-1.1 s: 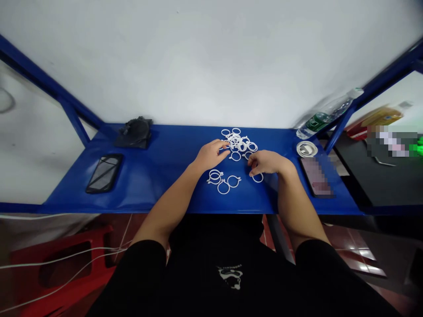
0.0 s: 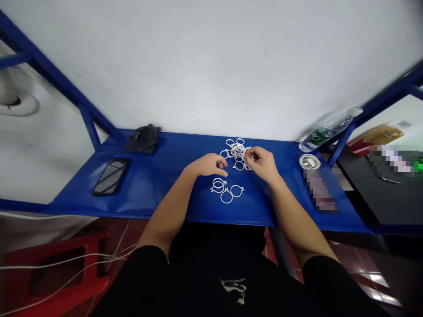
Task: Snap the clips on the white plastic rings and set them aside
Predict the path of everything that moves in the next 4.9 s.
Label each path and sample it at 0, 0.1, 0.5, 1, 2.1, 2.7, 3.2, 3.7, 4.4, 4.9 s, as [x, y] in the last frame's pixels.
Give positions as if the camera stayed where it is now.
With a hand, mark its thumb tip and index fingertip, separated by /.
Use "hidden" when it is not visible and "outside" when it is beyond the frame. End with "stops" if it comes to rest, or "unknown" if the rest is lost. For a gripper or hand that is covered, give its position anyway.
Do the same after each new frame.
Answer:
white plastic ring: [218, 183] [218, 183] [218, 175] [226, 163] [237, 161] hidden hidden hidden hidden hidden
white plastic ring: [218, 188] [218, 188] [220, 178] [220, 178] [220, 178] [225, 156] [232, 158] [235, 159] hidden hidden
white plastic ring: [236, 191] [236, 191] [236, 191] [236, 191] [236, 191] [236, 191] [236, 191] [236, 191] [235, 185] [235, 158]
left hand: [227, 175]/[227, 168] [220, 182]/[222, 173] [217, 172]/[219, 174] [228, 159]/[229, 161] [232, 161]/[232, 159] [224, 154]/[225, 153] [231, 156]/[234, 147] [236, 161]/[239, 160] [237, 181]/[235, 182] [233, 159]/[234, 161]
right hand: [245, 156]/[244, 155] [247, 156]/[246, 153] [234, 167]/[230, 165] [233, 162]/[234, 164] [243, 152]/[242, 154] [233, 163]/[235, 156] [237, 158]/[234, 157] [237, 158]/[236, 160] [249, 150]/[250, 144] [237, 160]/[234, 158]

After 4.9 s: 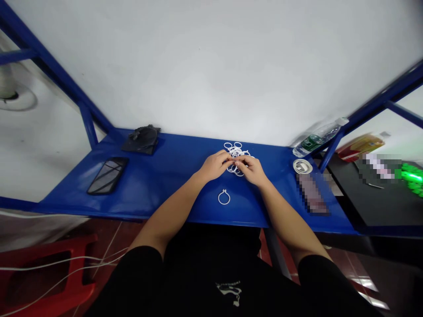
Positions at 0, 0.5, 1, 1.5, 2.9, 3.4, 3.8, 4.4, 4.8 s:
pile of white plastic rings: [237, 156] [237, 156] [237, 156] [237, 156] [230, 163] [224, 162] [221, 164] [217, 173] [214, 178]
white plastic ring: [233, 161] [245, 156] hidden hidden hidden hidden hidden hidden hidden
white plastic ring: [224, 198] [224, 199] [233, 160] [234, 162] hidden hidden hidden hidden hidden
left hand: [231, 161]/[232, 163] [224, 201]/[223, 189] [230, 164]/[232, 162] [231, 163]/[235, 157] [225, 169]/[224, 145] [215, 176]/[219, 152] [218, 174]/[220, 154] [220, 184]/[218, 163] [220, 179]/[217, 160]
right hand: [235, 162]/[233, 161] [246, 153]/[245, 151] [235, 162]/[233, 159] [234, 162]/[234, 163] [219, 157]/[216, 147] [231, 160]/[228, 147] [226, 182]/[227, 161] [218, 184]/[216, 167] [223, 178]/[219, 173]

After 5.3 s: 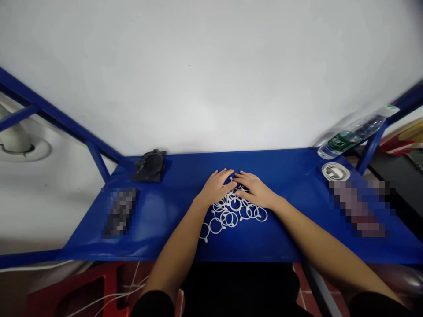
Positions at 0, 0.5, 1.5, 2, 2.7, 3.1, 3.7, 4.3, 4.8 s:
white plastic ring: hidden hidden [242, 183] [245, 185] [243, 178] [230, 169] [224, 163] stops
left hand: [236, 182]/[235, 171] [233, 170]/[235, 166] [244, 181]/[249, 180] [245, 183]/[249, 183] [239, 178]/[242, 174] [230, 174]/[230, 175] [240, 184]/[239, 180] [246, 188]/[243, 178] [245, 184]/[245, 182]
right hand: [235, 194]/[231, 180] [235, 192]/[233, 182] [246, 183]/[240, 180] [248, 183]/[241, 183] [249, 177]/[244, 174] [250, 175]/[245, 171] [247, 187]/[241, 185] [246, 182]/[242, 181] [251, 183]/[245, 183]

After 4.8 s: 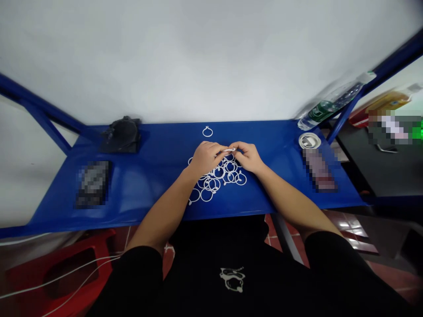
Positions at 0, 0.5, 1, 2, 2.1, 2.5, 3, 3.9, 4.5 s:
white plastic ring: [228, 150] [210, 136] [209, 137] [207, 140] stops
left hand: [228, 152]/[228, 151] [210, 138]/[210, 138] [219, 149]/[219, 148] [225, 150]/[229, 149] [225, 149]/[229, 149] [220, 152]/[224, 151] [217, 152]/[221, 158] [219, 155]/[227, 155] [219, 155]/[228, 151]
right hand: [234, 151]/[228, 151] [234, 147]/[229, 140] [228, 159]/[224, 154] [230, 151]/[227, 150] [229, 151]/[227, 149] [226, 154]/[224, 151] [225, 155]/[223, 154] [227, 152]/[224, 151] [227, 152]/[225, 150]

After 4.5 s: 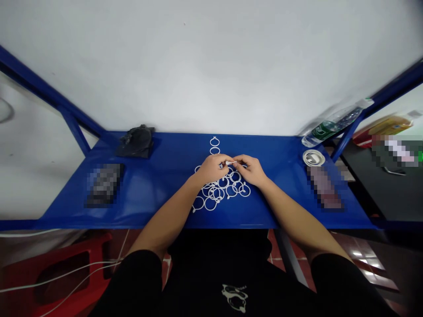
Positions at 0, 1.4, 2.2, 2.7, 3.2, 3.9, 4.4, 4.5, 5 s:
white plastic ring: [230, 163] [233, 153] stops
white plastic ring: hidden [221, 168] [233, 167] [233, 164] [234, 163] [205, 150] stops
white plastic ring: hidden hidden hidden hidden hidden [242, 170] [234, 159] [235, 159] [236, 165]
left hand: [225, 165]/[234, 162] [223, 167]/[221, 169] [233, 166]/[232, 169] [234, 165]/[229, 166] [233, 164]/[231, 166] [225, 157]/[226, 154] [232, 161]/[237, 160] [232, 161]/[238, 160] [235, 166]/[234, 169]
right hand: [233, 163]/[231, 161] [235, 161]/[232, 160] [236, 167]/[234, 168] [236, 166]/[234, 165] [240, 164]/[234, 161] [242, 167]/[239, 168] [237, 162]/[236, 152] [238, 162]/[235, 154] [241, 167]/[238, 167]

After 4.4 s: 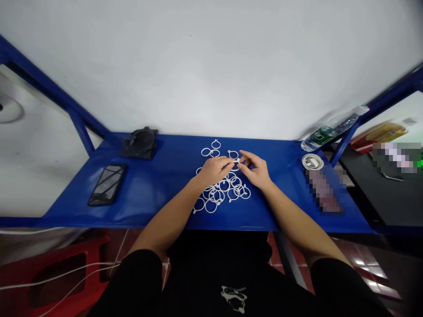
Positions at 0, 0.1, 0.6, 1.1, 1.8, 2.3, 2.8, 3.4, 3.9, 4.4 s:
white plastic ring: [235, 161] [235, 161] [236, 168] [218, 148] hidden hidden hidden hidden hidden hidden
white plastic ring: hidden hidden hidden hidden [234, 164] [234, 170] [236, 170] [235, 167] [221, 148] [225, 147]
left hand: [232, 164]/[237, 163] [232, 163]/[238, 162] [235, 168]/[234, 171] [220, 153]/[220, 154] [234, 168]/[233, 170] [231, 170]/[226, 176] [233, 171]/[228, 177] [235, 169]/[230, 174] [217, 155]/[217, 151] [225, 172]/[223, 175]
right hand: [237, 164]/[237, 154] [238, 164]/[235, 157] [240, 169]/[238, 169] [235, 169]/[231, 165] [237, 163]/[238, 167] [234, 167]/[235, 174] [236, 172]/[236, 175] [239, 169]/[235, 168] [237, 166]/[234, 164] [232, 164]/[229, 161]

